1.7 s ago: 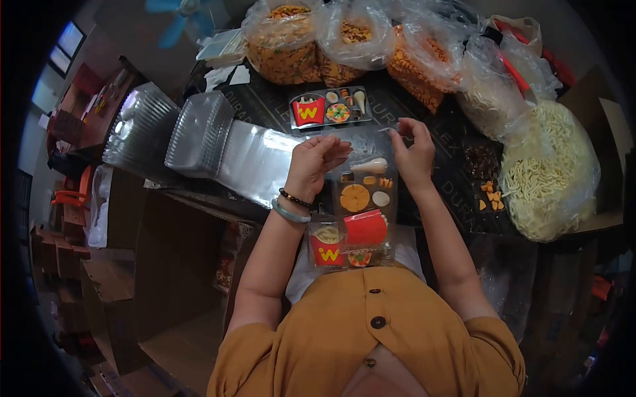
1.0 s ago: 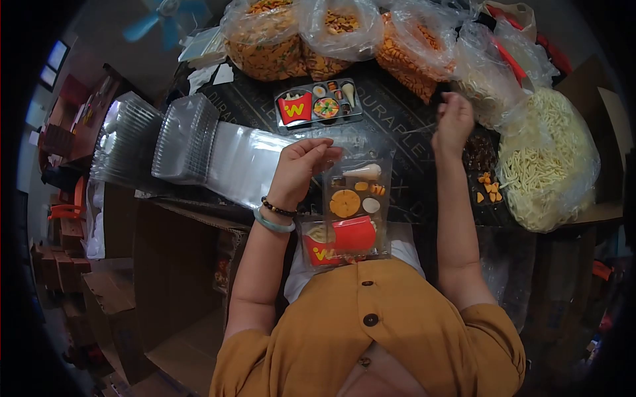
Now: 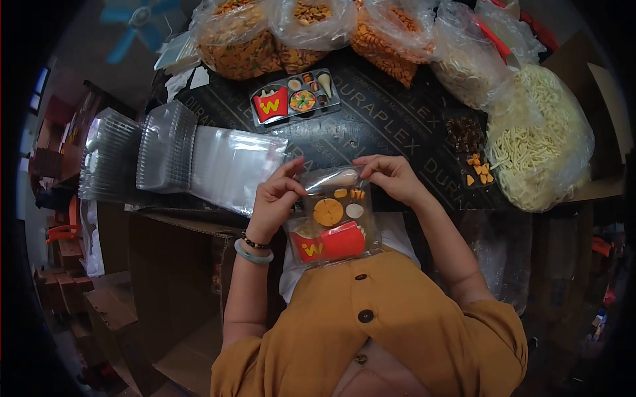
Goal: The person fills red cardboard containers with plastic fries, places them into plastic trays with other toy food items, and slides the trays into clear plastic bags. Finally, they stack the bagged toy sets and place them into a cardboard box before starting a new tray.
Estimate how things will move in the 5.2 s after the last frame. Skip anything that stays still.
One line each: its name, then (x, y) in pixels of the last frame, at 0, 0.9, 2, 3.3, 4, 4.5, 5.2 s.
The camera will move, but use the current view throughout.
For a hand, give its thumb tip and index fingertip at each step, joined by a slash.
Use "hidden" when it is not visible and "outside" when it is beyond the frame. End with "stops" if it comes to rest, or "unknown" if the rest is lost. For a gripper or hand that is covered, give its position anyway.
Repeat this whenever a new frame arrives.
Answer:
bagged toy food set: (335, 213) (348, 241) stops
plastic tray of toy food with red fries carton: (294, 97) (294, 97) (325, 110) (343, 150) (343, 151) (344, 148) (349, 146)
clear plastic lid: (162, 144) (162, 144) (163, 145) (328, 148) (340, 148) (341, 146) (344, 129)
left hand: (299, 192)/(305, 194) (375, 281)/(376, 250) (164, 153)/(163, 159) (284, 137)/(290, 125) (304, 145)/(290, 130) (307, 149)/(291, 130) (292, 145)/(293, 135)
right hand: (367, 177)/(363, 178) (494, 242)/(485, 242) (322, 145)/(316, 90) (363, 157)/(383, 124) (355, 186)/(335, 128) (346, 152)/(353, 110) (375, 136)/(386, 131)

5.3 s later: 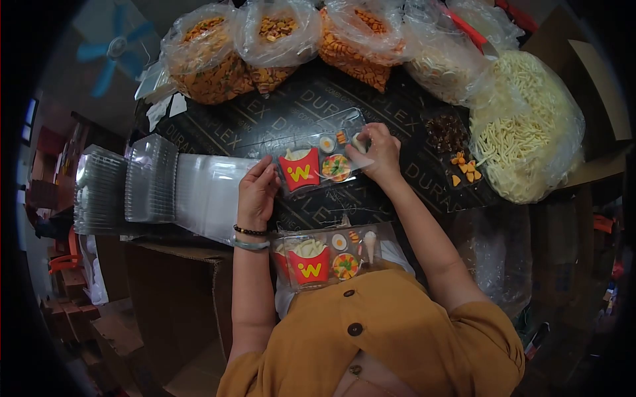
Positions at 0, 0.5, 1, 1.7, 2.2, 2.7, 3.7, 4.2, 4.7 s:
plastic tray of toy food with red fries carton: (324, 161) (326, 160) (325, 160) (322, 156) (322, 153) (316, 156) (277, 209) (273, 211) (257, 192)
clear plastic lid: (320, 148) (324, 157) (325, 157) (321, 153) (320, 151) (315, 153) (276, 206) (272, 208) (255, 190)
left hand: (269, 167)/(270, 156) (284, 167)/(268, 155) (289, 167)/(282, 159) (257, 225)/(246, 204) (250, 234)/(251, 201) (236, 214)/(233, 199) (230, 217)/(217, 192) (224, 218)/(219, 197) (242, 232)/(244, 192)
right hand: (348, 149)/(362, 141) (352, 158)/(364, 124) (321, 197)/(303, 144) (310, 189)/(310, 134) (308, 189)/(309, 134) (304, 185)/(308, 133) (286, 235)/(254, 196) (285, 238)/(251, 199) (253, 224)/(243, 175)

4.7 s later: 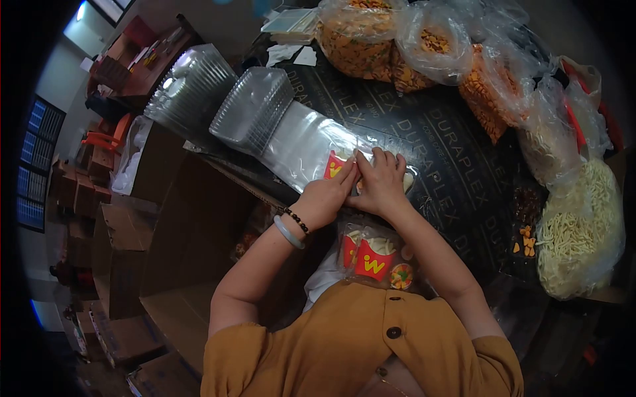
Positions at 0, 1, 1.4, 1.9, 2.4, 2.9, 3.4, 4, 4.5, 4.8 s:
bagged toy food set: (389, 264) (389, 264) (389, 264) (389, 264) (389, 264) (389, 264) (389, 264) (389, 264) (389, 264) (391, 277)
bagged toy food set: (351, 250) (351, 250) (351, 250) (351, 250) (351, 250) (351, 250) (351, 250) (363, 260) (373, 268) (378, 272)
plastic tray of toy food with red fries carton: (366, 174) (315, 154) (401, 235) (420, 222) (409, 231) (412, 232) (407, 242) (431, 259) (404, 273) (386, 266)
clear plastic lid: (366, 171) (315, 152) hidden hidden hidden hidden hidden hidden hidden hidden
clear plastic bag: (320, 154) (323, 154) (397, 208) (417, 213) (406, 221) (411, 220) (402, 240) (407, 248) (397, 268) (383, 263)
left hand: (333, 202)/(357, 167) (316, 199)/(356, 176) (355, 156)/(366, 146) (416, 146)/(420, 151) (408, 161)/(419, 161) (402, 167)/(414, 163) (380, 212)/(386, 218) (413, 267)/(415, 250) (381, 273)/(375, 244) (364, 251)/(334, 214)
right hand: (346, 200)/(360, 152) (337, 169)/(344, 158) (433, 166)/(438, 160) (424, 177)/(428, 171) (413, 160)/(413, 155) (521, 170)/(513, 167) (443, 219)/(443, 218) (502, 281)/(499, 274) (463, 301)/(471, 293) (422, 260)/(431, 245)

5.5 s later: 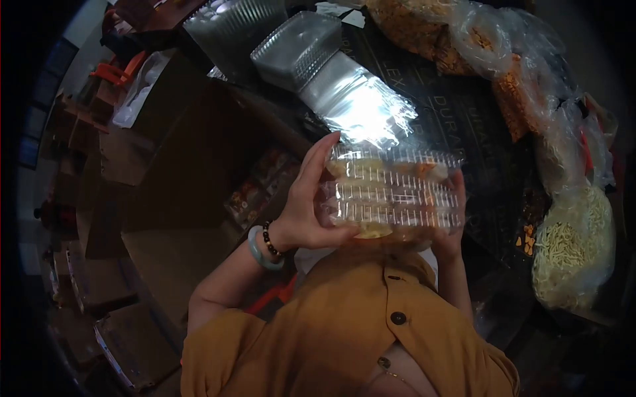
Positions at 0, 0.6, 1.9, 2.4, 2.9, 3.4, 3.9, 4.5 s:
bagged toy food set: (392, 193) (461, 122) (170, 130) (235, 161) hidden hidden hidden hidden
bagged toy food set: (395, 167) (450, 117) (209, 122) hidden hidden hidden hidden hidden
plastic tray of toy food with red fries carton: (391, 218) (449, 156) (195, 142) (199, 142) (286, 174) (291, 156) stops
clear plastic bag: (391, 218) (447, 159) (222, 151) (265, 186) (309, 203) (305, 195) hidden hidden
left hand: (351, 229)/(334, 139) (430, 158)/(401, 109) (199, 160)/(215, 149) (243, 192)/(258, 190) (298, 212)/(297, 219) (308, 192)/(302, 179) (256, 136)/(249, 122) (468, 244)/(454, 249)
right hand: (431, 232)/(453, 171) (481, 171)/(493, 128) (225, 123)/(252, 92) (323, 112)/(332, 90) (467, 171)/(471, 164) (467, 188)/(472, 176) (442, 198)/(455, 193) (436, 275)/(449, 248)

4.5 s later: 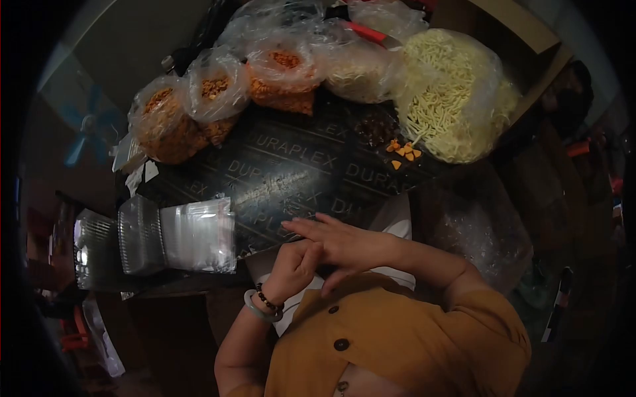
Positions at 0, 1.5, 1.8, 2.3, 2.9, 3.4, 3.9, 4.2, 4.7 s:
left hand: (322, 248)/(325, 257) (306, 199)/(326, 200) (289, 200)/(305, 216) (157, 230)/(136, 223) (149, 250)/(134, 233) (136, 239)/(135, 246) (86, 249)/(85, 256) (86, 249)/(87, 258) (87, 256)/(83, 250)
right hand: (327, 291)/(317, 264) (304, 221)/(302, 218) (275, 231)/(282, 235) (211, 257)/(197, 238) (179, 259)/(167, 244) (197, 232)/(188, 217) (223, 217)/(216, 208) (225, 220)/(219, 211) (226, 222)/(220, 212)

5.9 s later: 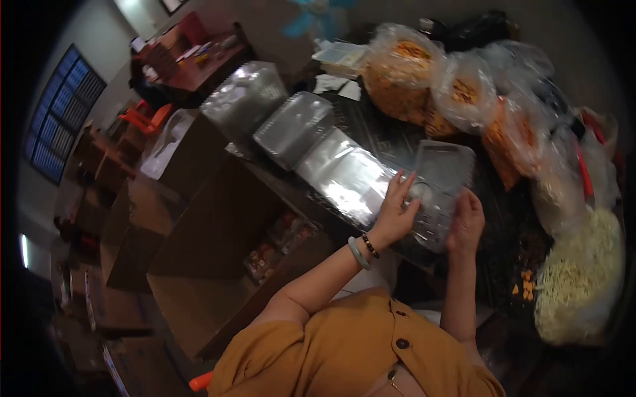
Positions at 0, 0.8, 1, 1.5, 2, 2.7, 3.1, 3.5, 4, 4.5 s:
empty clear plastic tray: (437, 194) (445, 208) (445, 210) (469, 214) (464, 215) (464, 215) (464, 215) (464, 215) (464, 215) (471, 218)
empty clear plastic tray: (435, 194) (447, 206) (447, 208) (435, 209) (441, 209) (430, 207) (440, 201) stops
empty clear plastic tray: (433, 194) (442, 206) (442, 208) (429, 208) (434, 208) (415, 203) (404, 204) (405, 205) (405, 220) (424, 221)
left hand: (414, 197)/(413, 171) (440, 205)/(443, 191) (440, 205)/(443, 191) (436, 202)/(434, 185) (434, 206)/(434, 188) (417, 201)/(418, 182) (399, 194)/(402, 177) (399, 196)/(404, 180) (395, 223)/(414, 202) (418, 225)/(419, 206)
right hand: (464, 196)/(464, 189) (458, 206)/(454, 199) (456, 205)/(455, 198) (472, 212)/(479, 201) (445, 209)/(446, 198) (426, 208)/(434, 194) (407, 207)/(417, 189) (412, 206)/(412, 193) (420, 205)/(421, 199) (491, 206)/(497, 200)

